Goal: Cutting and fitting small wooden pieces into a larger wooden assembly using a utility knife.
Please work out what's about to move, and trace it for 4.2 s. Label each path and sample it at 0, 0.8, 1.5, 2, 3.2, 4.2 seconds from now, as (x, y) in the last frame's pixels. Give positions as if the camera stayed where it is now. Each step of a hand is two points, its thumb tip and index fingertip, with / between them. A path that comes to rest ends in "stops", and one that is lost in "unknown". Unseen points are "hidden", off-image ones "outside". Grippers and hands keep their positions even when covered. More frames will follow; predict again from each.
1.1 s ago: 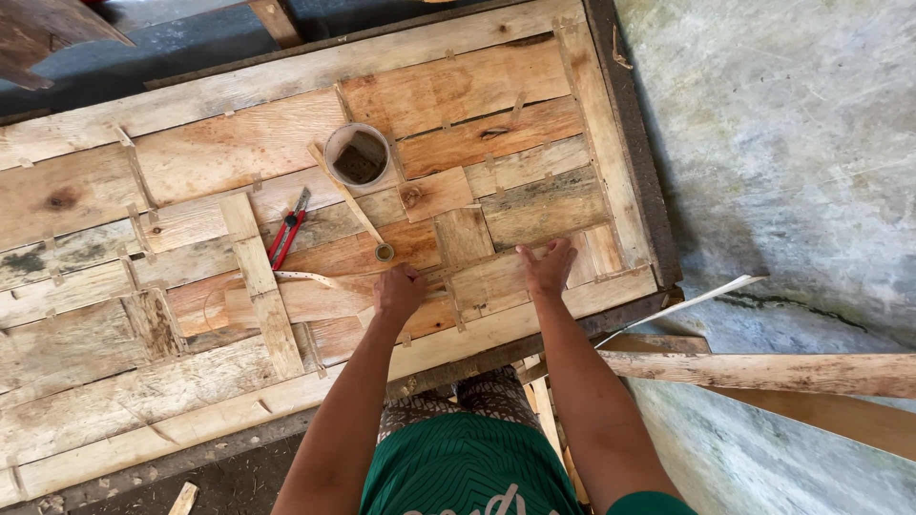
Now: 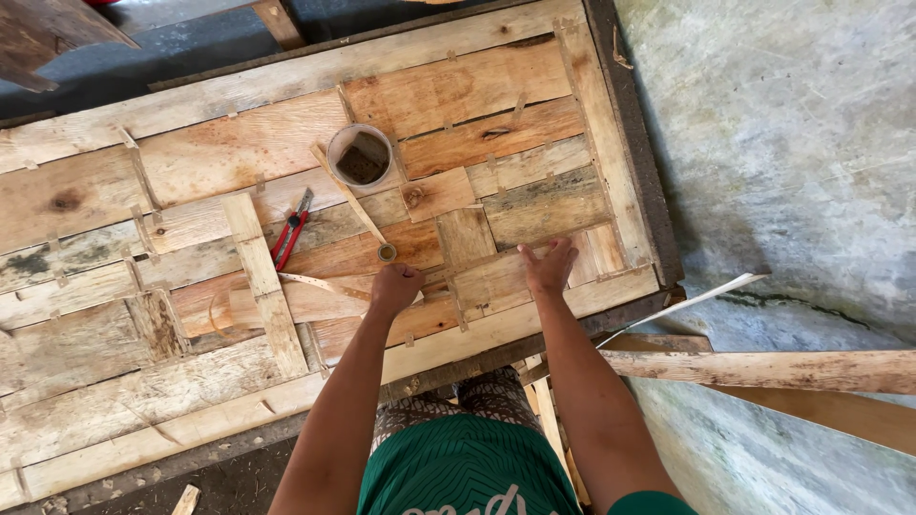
right hand: (519, 246)/(553, 242) (510, 249)/(550, 240) (503, 252)/(548, 240) (502, 253)/(549, 242) (483, 259)/(510, 256) (457, 268)/(488, 259)

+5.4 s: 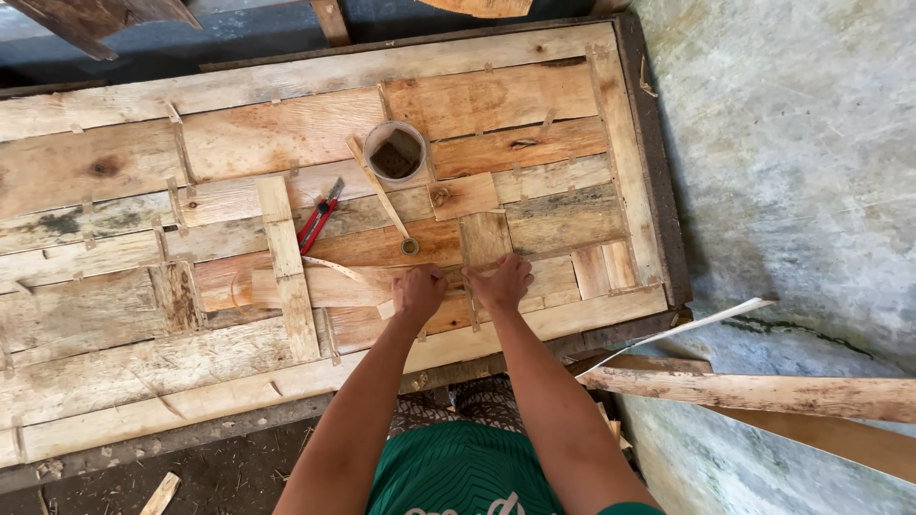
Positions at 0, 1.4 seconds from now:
small pale wood veneer piece: (386, 309) (425, 299)
left hand: (444, 281)/(441, 280) (408, 275)/(411, 273)

